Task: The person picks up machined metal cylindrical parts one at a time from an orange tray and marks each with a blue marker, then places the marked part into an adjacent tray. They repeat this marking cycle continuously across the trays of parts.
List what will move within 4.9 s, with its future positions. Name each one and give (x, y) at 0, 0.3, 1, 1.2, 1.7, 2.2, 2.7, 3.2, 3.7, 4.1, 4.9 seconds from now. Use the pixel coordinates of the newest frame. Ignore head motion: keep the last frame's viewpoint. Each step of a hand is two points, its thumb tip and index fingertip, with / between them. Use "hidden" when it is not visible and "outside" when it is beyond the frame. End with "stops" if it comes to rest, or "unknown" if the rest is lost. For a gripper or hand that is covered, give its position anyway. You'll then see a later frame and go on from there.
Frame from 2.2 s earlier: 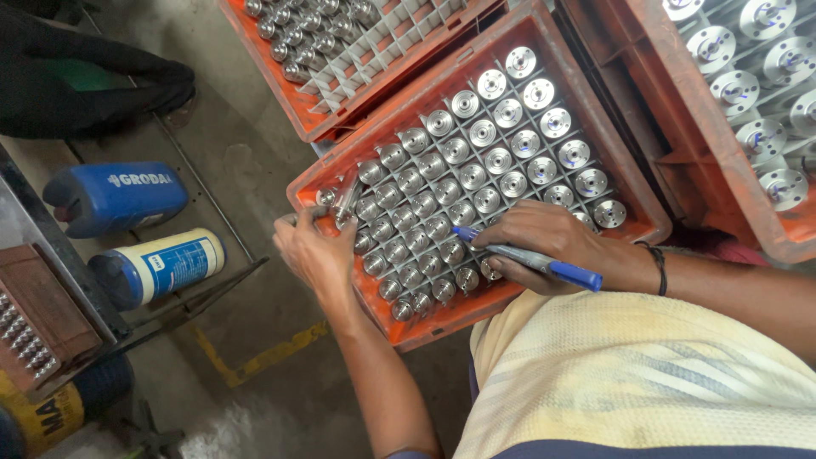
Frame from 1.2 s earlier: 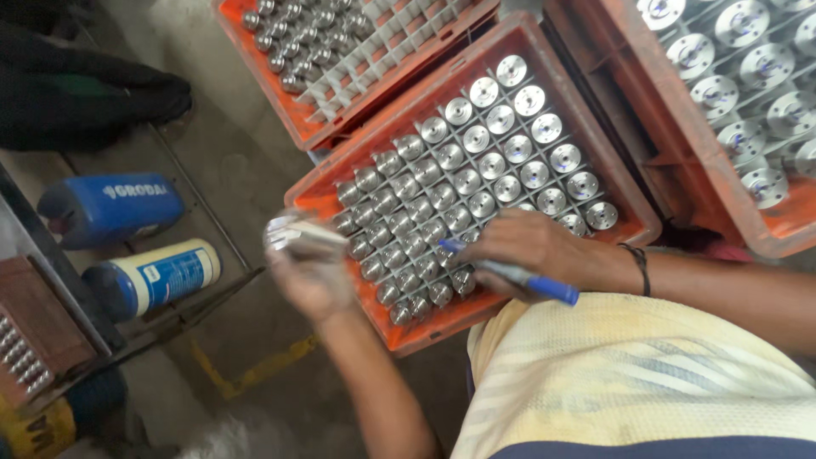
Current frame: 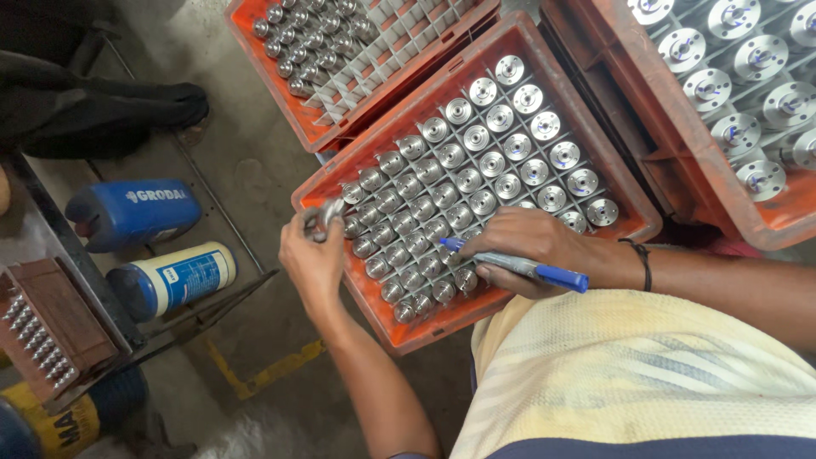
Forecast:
machined metal cylinder: hidden hidden (492, 228) (491, 231) (448, 245) (502, 229) (506, 238) (496, 231) (510, 236) hidden hidden
machined metal cylinder: hidden hidden (522, 215) (522, 215) (522, 215) (522, 215) (522, 215) (522, 215) (491, 222) (506, 221) (515, 228)
left hand: (334, 219)/(311, 211) (355, 226)/(340, 215) (501, 236)/(468, 225) (506, 240)/(474, 228) (425, 248)/(440, 210) (471, 204)/(495, 199) (479, 211)/(505, 205) (524, 232)/(497, 209) (481, 225)/(445, 195) (474, 199)/(502, 194) (526, 234)/(508, 204)
right hand: (483, 269)/(466, 254) (511, 226)/(501, 205) (612, 277)/(608, 259) (604, 278)/(597, 261) (610, 274)/(606, 258) (563, 302)/(557, 292) (561, 301)/(552, 289) (587, 260)/(586, 241) (600, 254)/(598, 236) (568, 274)/(565, 261) (584, 271)/(579, 253)

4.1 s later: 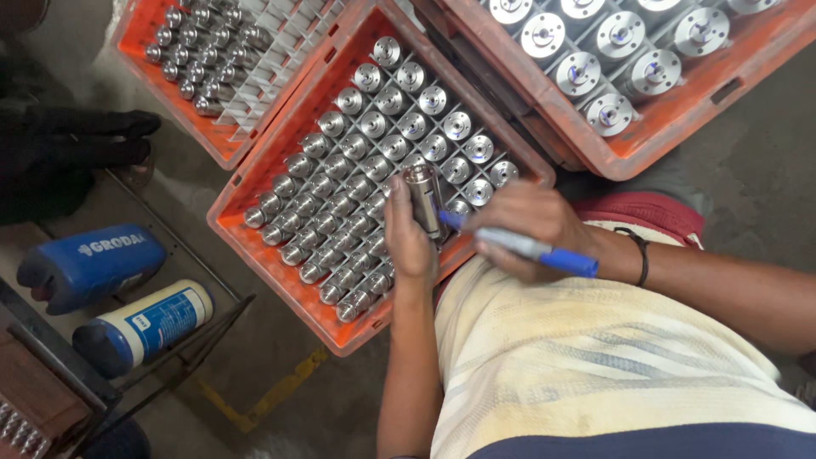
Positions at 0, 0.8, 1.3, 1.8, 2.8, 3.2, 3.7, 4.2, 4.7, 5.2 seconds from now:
machined metal cylinder: hidden hidden (451, 215) (424, 205) (442, 236) (459, 214) stops
machined metal cylinder: hidden hidden hidden hidden hidden (431, 236) (413, 215) (420, 222) (430, 247) (440, 245)
left hand: (390, 184)/(419, 173) (443, 208)/(421, 182) (468, 224)/(435, 214) (392, 189)/(422, 178) (426, 224)/(414, 242) (442, 231)/(409, 229) (382, 199)/(416, 187) (417, 206)/(414, 189) (441, 250)/(429, 236) (446, 217)/(416, 243)
right hand: (480, 239)/(471, 226) (493, 233)/(485, 216) (501, 220)/(495, 203) (479, 253)/(471, 243) (495, 231)/(489, 212) (495, 229)/(490, 210) (477, 265)/(466, 254) (478, 258)/(474, 249) (518, 220)/(512, 204) (542, 235)/(535, 217)

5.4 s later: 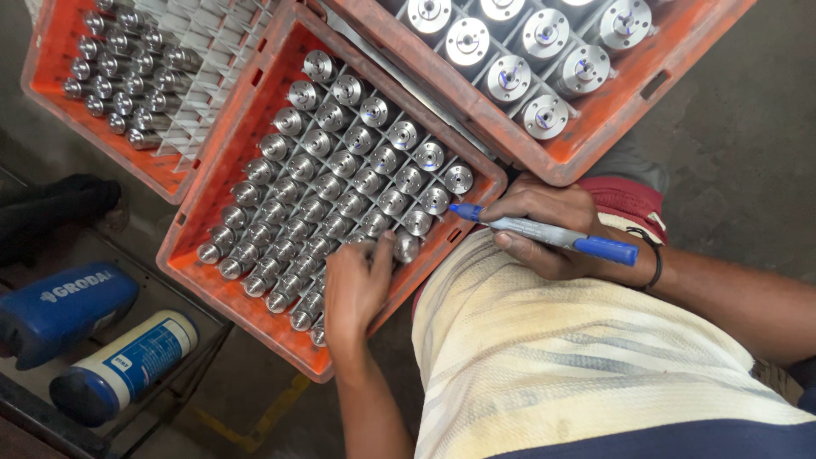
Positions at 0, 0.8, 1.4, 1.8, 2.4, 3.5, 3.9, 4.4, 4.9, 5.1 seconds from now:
machined metal cylinder: (436, 200) (392, 209) (407, 210) (420, 216) (437, 200) stops
machined metal cylinder: (409, 180) (409, 180) (409, 180) (409, 180) (387, 200) (404, 193) (412, 188) hidden hidden hidden
machined metal cylinder: (430, 156) (430, 156) (430, 156) (430, 156) (430, 156) (430, 156) (430, 156) (409, 176) (407, 196) (412, 200)
left hand: (395, 230)/(381, 257) (367, 204)/(368, 178) (393, 186)/(394, 172) (415, 198)/(414, 193) (404, 189)/(375, 176) (418, 192)/(389, 171) (431, 183)/(408, 170) (429, 168)/(397, 160) (369, 168)/(412, 155) (407, 175)/(402, 158)
right hand: (501, 233)/(487, 214) (492, 241)/(480, 223) (468, 268)/(456, 253) (497, 241)/(484, 221) (488, 233)/(476, 215) (480, 239)/(470, 220) (481, 227)/(472, 207) (493, 223)/(485, 206) (470, 259)/(468, 248) (475, 257)/(467, 243)

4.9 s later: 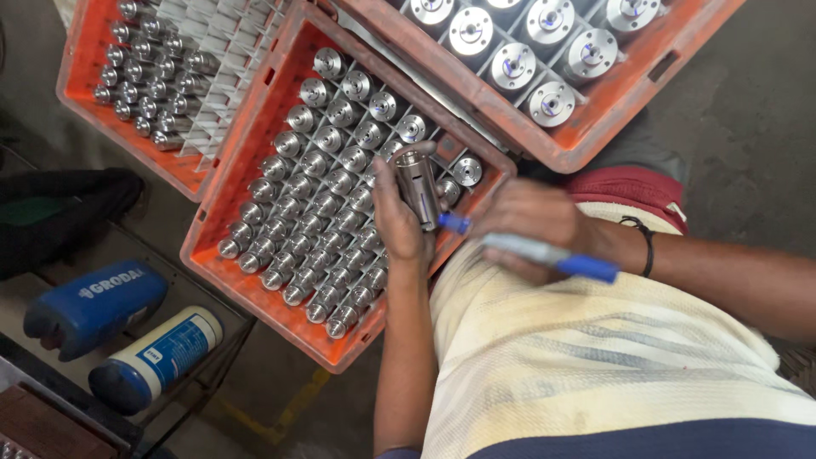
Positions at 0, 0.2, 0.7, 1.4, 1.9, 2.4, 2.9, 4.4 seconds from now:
machined metal cylinder: (418, 189) (422, 192) (438, 162) (438, 149) stops
machined metal cylinder: (467, 171) (467, 171) (467, 171) (467, 171) (437, 196) (412, 205) (443, 190) (466, 170)
left hand: (381, 161)/(422, 148) (418, 168)/(413, 151) (454, 180)/(429, 161) (438, 182)/(434, 159) (432, 216)/(420, 177) (379, 186)/(408, 168) (455, 195)/(437, 178) (389, 171)/(397, 161)
right hand: (481, 249)/(478, 238) (486, 247)/(477, 234) (509, 237)/(501, 218) (519, 245)/(511, 223) (529, 242)/(522, 225) (474, 254)/(465, 241) (507, 251)/(499, 232) (467, 256)/(455, 237)

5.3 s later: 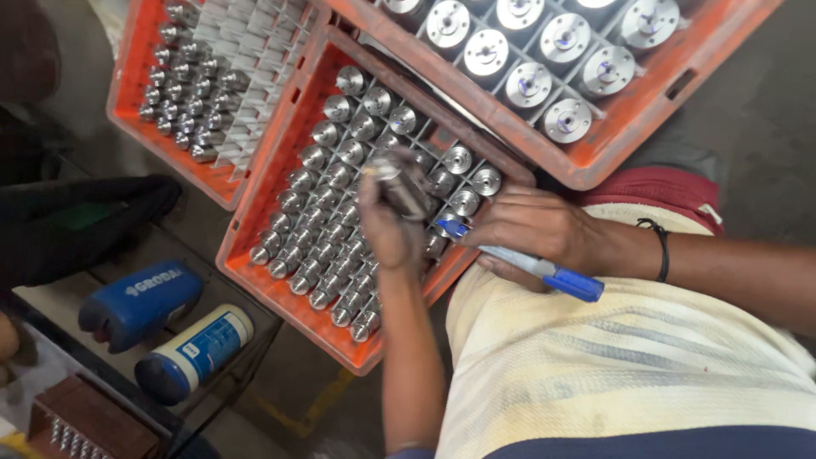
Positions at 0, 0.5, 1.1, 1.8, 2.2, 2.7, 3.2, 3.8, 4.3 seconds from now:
machined metal cylinder: (402, 190) (424, 201) (432, 140) stops
machined metal cylinder: (390, 147) (390, 147) (390, 147) (405, 193) (416, 199) (383, 154) (378, 147) (368, 131) (368, 131)
machined metal cylinder: (403, 120) (403, 120) (403, 120) (403, 120) (403, 120) (403, 120) (352, 151) (407, 199) (333, 184)
left hand: (372, 178)/(401, 156) (419, 182)/(415, 162) (420, 166)/(376, 154) (370, 179)/(400, 161) (409, 179)/(410, 163) (394, 156)/(363, 138) (377, 146)/(348, 130) (388, 179)/(400, 162) (290, 169)/(312, 154)
right hand: (487, 256)/(473, 240) (479, 261)/(468, 246) (487, 238)/(474, 219) (463, 237)/(453, 220) (474, 242)/(463, 227) (476, 238)/(461, 218) (479, 234)/(463, 216) (468, 257)/(454, 242) (473, 245)/(463, 230)

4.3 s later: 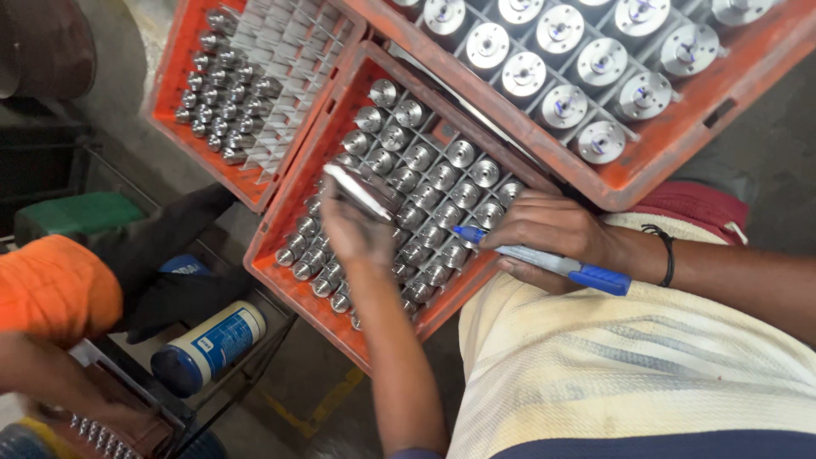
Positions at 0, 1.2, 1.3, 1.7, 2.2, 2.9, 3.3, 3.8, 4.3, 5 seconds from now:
machined metal cylinder: (361, 193) (285, 13) stops
machined metal cylinder: (394, 138) (372, 157) (370, 159) (351, 170) (407, 203) (385, 181) (385, 149) (394, 137) stops
machined metal cylinder: (369, 120) (369, 120) (369, 120) (369, 120) (369, 120) (369, 120) (369, 120) (339, 160) (415, 191) (368, 172)
left hand: (319, 175)/(340, 162) (335, 140)/(330, 146) (389, 147)/(370, 151) (366, 167)/(339, 158) (371, 192)/(406, 173) (380, 163)/(383, 158) (394, 143)/(369, 135) (309, 162)/(315, 138) (379, 168)/(413, 154) (341, 152)/(365, 142)
right hand: (499, 259)/(489, 243) (485, 243)/(467, 226) (486, 244)/(470, 225) (491, 237)/(476, 220) (461, 264)/(451, 250) (476, 244)/(462, 225) (476, 235)/(460, 216) (472, 241)/(459, 223) (472, 231)/(459, 209) (472, 229)/(458, 209)

